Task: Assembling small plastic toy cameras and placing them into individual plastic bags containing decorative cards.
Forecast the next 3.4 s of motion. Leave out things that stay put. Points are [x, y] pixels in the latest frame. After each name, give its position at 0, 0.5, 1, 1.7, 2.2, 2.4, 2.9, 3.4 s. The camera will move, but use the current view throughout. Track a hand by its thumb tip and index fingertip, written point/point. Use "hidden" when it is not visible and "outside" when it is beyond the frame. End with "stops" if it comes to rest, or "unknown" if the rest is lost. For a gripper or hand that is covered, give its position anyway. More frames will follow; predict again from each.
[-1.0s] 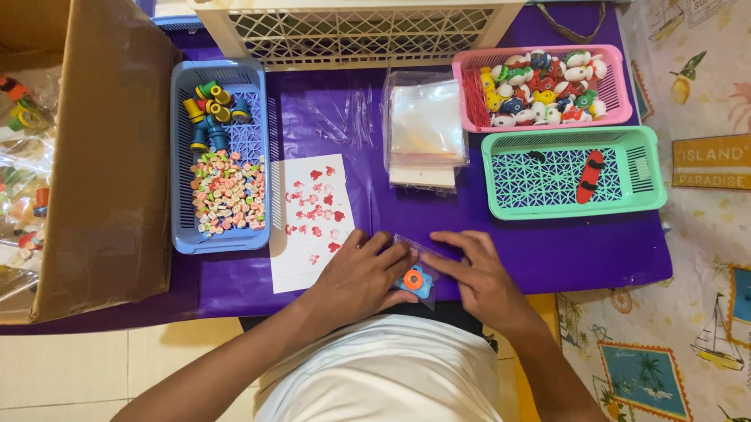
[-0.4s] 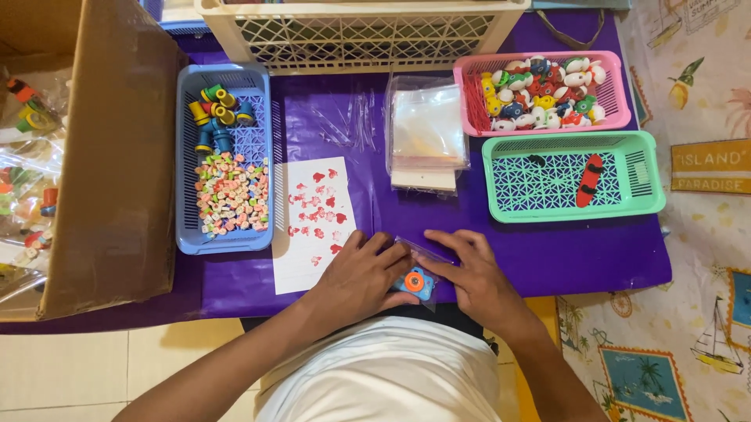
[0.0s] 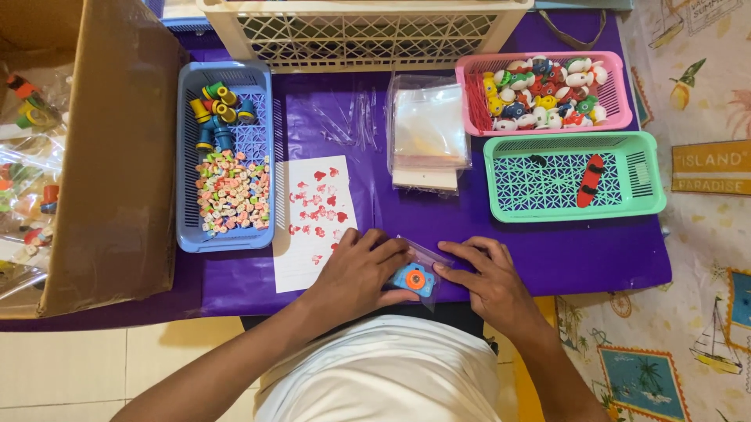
blue toy camera in a clear plastic bag: [415, 277] [417, 277] [418, 281] [415, 267] [401, 269] [398, 277] [362, 266] [342, 252]
left hand: [418, 299]/[409, 258] [413, 283]/[400, 240] [415, 258]/[408, 248] [415, 259]/[418, 235] [385, 249]/[391, 210] [379, 256]/[386, 218] [336, 243]/[336, 208] [315, 226]/[307, 192]
right hand: [469, 265]/[437, 275] [470, 264]/[438, 275] [446, 264]/[437, 246] [423, 252]/[427, 234] [422, 244]/[419, 231] [418, 249]/[414, 231] [381, 235]/[379, 214] [361, 218]/[362, 200]

